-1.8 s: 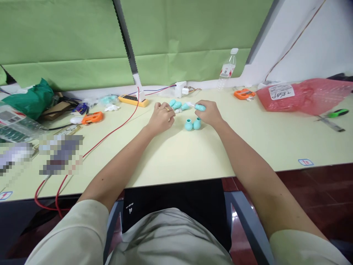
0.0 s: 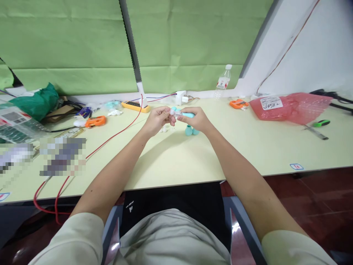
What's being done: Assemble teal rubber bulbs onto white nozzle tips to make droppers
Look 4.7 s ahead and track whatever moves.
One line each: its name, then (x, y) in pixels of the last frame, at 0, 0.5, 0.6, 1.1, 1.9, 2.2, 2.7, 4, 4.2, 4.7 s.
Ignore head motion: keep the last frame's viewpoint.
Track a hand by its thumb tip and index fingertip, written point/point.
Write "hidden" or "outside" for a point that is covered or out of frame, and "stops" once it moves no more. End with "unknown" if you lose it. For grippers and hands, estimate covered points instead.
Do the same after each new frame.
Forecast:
teal rubber bulb: (188, 115) (189, 120) (189, 120) (187, 126) (186, 131) (187, 131) (189, 131) (190, 131) stops
white nozzle tip: (173, 112) (166, 108) (166, 109) (171, 116) (177, 119) (179, 119) (178, 120) (179, 121) (180, 120) (183, 116)
left hand: (172, 109)/(173, 116) (169, 111)/(168, 109) (169, 111)/(167, 108) (174, 119)/(171, 116) (178, 122)/(176, 119) (177, 123)/(179, 121) (179, 125)/(176, 125) (179, 119)/(178, 119) (178, 120)/(180, 118) (174, 117)/(173, 117)
right hand: (178, 118)/(180, 119) (194, 104)/(187, 114) (193, 107)/(188, 116) (182, 115)/(182, 113) (176, 120)/(179, 124) (177, 120)/(182, 127) (178, 122)/(184, 127) (179, 123)/(184, 125) (180, 122)/(185, 125) (182, 118)/(186, 122)

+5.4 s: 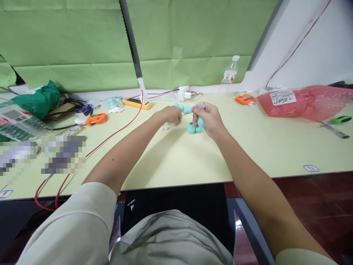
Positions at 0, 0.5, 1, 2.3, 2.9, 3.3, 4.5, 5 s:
teal rubber bulb: (201, 122) (200, 123) (199, 123) (191, 128) (190, 129) (189, 129) (179, 130) (210, 107)
white nozzle tip: (194, 109) (193, 110) (192, 110) hidden hidden hidden (166, 121) hidden
left hand: (176, 124)/(179, 124) (176, 125)/(177, 125) (176, 125)/(178, 125) (150, 120)/(152, 120) (155, 129)/(156, 127) (156, 130)/(158, 127) (167, 113)/(166, 122) (148, 119)/(147, 116)
right hand: (190, 106)/(197, 113) (189, 107)/(197, 113) (188, 108)/(196, 115) (182, 117)/(184, 120) (181, 120)/(182, 122) (180, 122)/(182, 123) (173, 133)/(173, 133) (208, 106)/(206, 101)

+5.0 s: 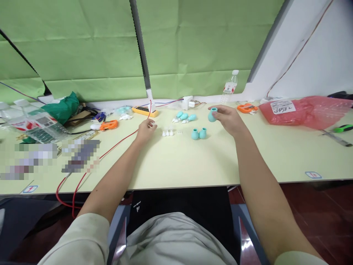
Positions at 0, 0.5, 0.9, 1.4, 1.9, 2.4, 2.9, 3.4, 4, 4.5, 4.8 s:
teal rubber bulb: (212, 115) (211, 133) stops
teal rubber bulb: (191, 118) (191, 118) (191, 118) (191, 118) (191, 118) (189, 118) (194, 111) (195, 111) (202, 116) (200, 118) (198, 118)
left hand: (156, 126)/(155, 123) (160, 131)/(161, 125) (162, 133)/(163, 126) (156, 124)/(158, 124) (154, 122)/(156, 124) (155, 123)/(157, 123) (163, 129)/(160, 125) (157, 126)/(158, 121) (161, 131)/(164, 126) (162, 131)/(164, 126) (158, 128)/(160, 123)
right hand: (210, 114)/(208, 110) (212, 134)/(208, 130) (212, 135)/(207, 131) (215, 117)/(212, 119) (195, 123)/(192, 115) (195, 122)/(192, 118) (199, 114)/(196, 109) (200, 113)/(199, 110) (206, 118)/(204, 114) (204, 120)/(201, 116) (201, 121)/(199, 117)

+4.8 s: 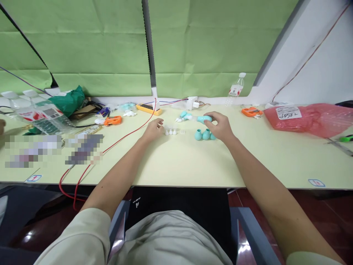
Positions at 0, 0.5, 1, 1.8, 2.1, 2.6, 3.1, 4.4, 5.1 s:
teal rubber bulb: (204, 119) (196, 127) (194, 129) (197, 130) (196, 132) (196, 131) (196, 133) (205, 125) (196, 124)
white nozzle tip: (190, 117) (182, 129) (184, 132) (187, 135) (187, 137) hidden hidden (188, 130) (182, 121)
left hand: (162, 127)/(164, 121) (185, 132)/(184, 127) (186, 133)/(186, 132) (187, 136)/(189, 133) (188, 137)/(189, 138) (187, 136)/(190, 137) (185, 138)/(186, 139) (190, 131)/(190, 130) (178, 123)/(179, 122)
right hand: (206, 122)/(204, 118) (196, 127)/(195, 127) (195, 124)/(194, 131) (195, 119)/(202, 132) (194, 122)/(200, 134) (194, 120)/(201, 133) (193, 124)/(200, 135) (203, 118)/(208, 126) (197, 120)/(195, 119)

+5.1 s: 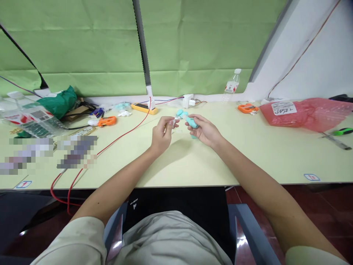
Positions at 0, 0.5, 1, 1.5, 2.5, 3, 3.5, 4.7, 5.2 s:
teal rubber bulb: (191, 122) (186, 129) (189, 123) (190, 123) (199, 115) (207, 110) (206, 111) (206, 110) (196, 118)
white nozzle tip: (176, 120) (177, 126) (181, 128) (181, 128) (191, 120) (198, 115) (198, 116) (198, 115) (187, 125)
left hand: (173, 122)/(174, 121) (179, 124)/(178, 124) (180, 128)/(180, 129) (180, 128)/(177, 130) (176, 125)/(177, 125) (182, 125)/(185, 125) (182, 131)/(185, 130) (182, 130)/(184, 129) (190, 128)/(189, 125)
right hand: (193, 118)/(190, 118) (177, 132)/(176, 130) (182, 129)/(181, 132) (182, 129)/(182, 132) (191, 122)/(190, 123) (198, 117)/(198, 117) (198, 117)/(198, 118) (198, 118)/(198, 118) (189, 126)/(188, 127)

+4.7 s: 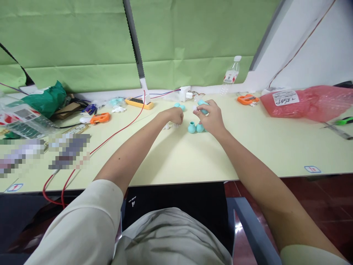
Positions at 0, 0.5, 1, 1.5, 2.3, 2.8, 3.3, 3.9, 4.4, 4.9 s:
teal rubber bulb: (203, 103) (192, 111) (184, 116) (185, 117) (184, 117) (185, 116) (185, 116) (185, 116) (194, 109) (202, 104)
white nozzle tip: (195, 109) (183, 120) (180, 122) (178, 126) (178, 126) (178, 125) (178, 125) (178, 126) (185, 119) (192, 112)
left hand: (179, 125)/(181, 124) (186, 122)/(185, 120) (179, 119)/(175, 117) (177, 118)/(176, 121) (175, 118)/(175, 120) (176, 119)/(175, 121) (177, 119)/(176, 122) (177, 120)/(175, 123) (175, 120)/(175, 122) (179, 126)/(181, 126)
right hand: (194, 111)/(195, 112) (185, 121)/(184, 121) (180, 128)/(179, 127) (180, 128)/(179, 130) (180, 129)/(180, 129) (181, 127)/(180, 129) (182, 126)/(180, 128) (182, 125)/(181, 128) (188, 119)/(186, 121) (193, 114)/(193, 115)

